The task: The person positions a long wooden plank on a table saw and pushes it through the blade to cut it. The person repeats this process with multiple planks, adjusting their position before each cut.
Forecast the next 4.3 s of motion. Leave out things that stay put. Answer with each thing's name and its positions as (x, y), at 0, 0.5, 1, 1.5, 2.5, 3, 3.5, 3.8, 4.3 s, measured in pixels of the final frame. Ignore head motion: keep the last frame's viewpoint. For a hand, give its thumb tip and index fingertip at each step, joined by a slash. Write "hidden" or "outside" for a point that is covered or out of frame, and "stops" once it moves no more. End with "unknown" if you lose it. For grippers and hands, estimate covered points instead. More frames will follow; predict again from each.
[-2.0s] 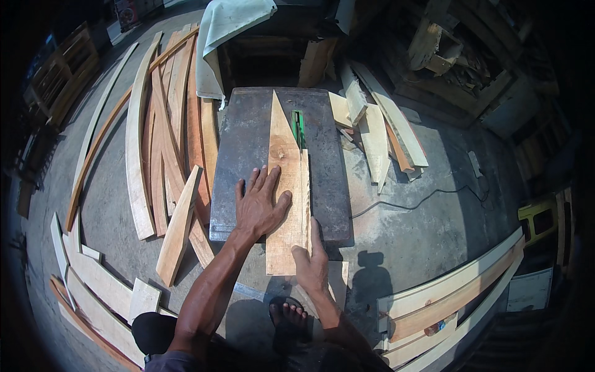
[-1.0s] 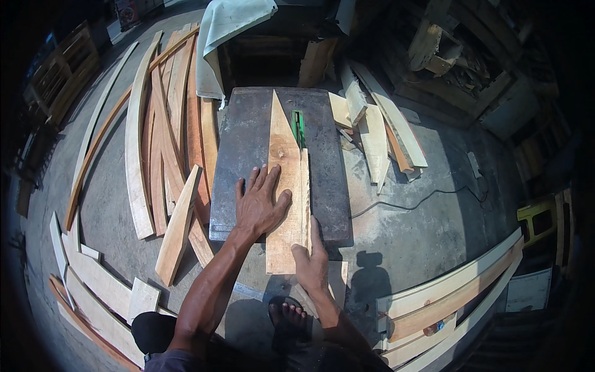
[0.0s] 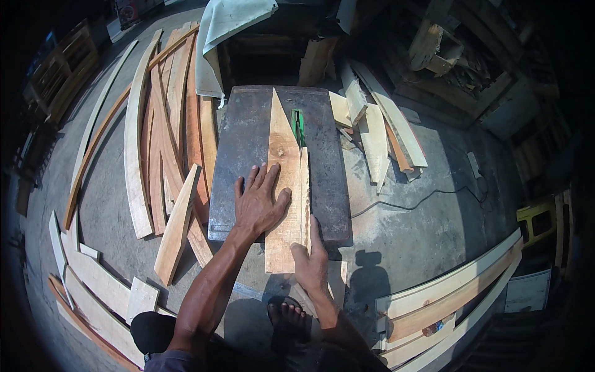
right hand: (295, 246)/(313, 219) (300, 254)/(311, 234) (302, 247)/(310, 229) (301, 247)/(309, 228) (301, 245)/(309, 226) (300, 244)/(307, 226) (301, 244)/(309, 225) stops

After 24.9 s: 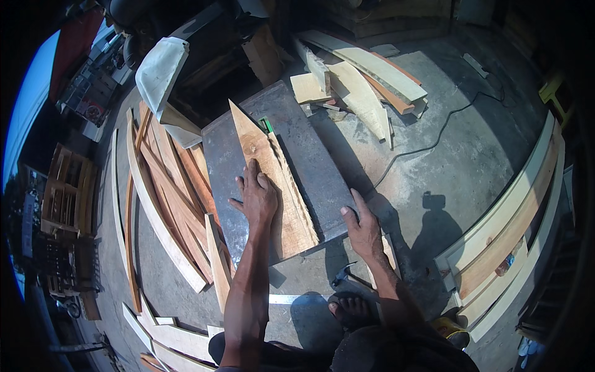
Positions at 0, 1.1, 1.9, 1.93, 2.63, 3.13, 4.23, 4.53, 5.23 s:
pointed wooden plank with a knot: (268, 173) hidden (274, 176) (274, 174) (274, 171) (274, 171) (273, 169) (274, 172) (300, 218)
right hand: (344, 208)/(354, 190) (345, 209)/(356, 191) (320, 246)/(322, 220) (321, 246)/(323, 220) (323, 238)/(327, 212) (325, 235)/(327, 209) (325, 235)/(328, 209) (326, 241)/(328, 216) (338, 281)/(355, 277)

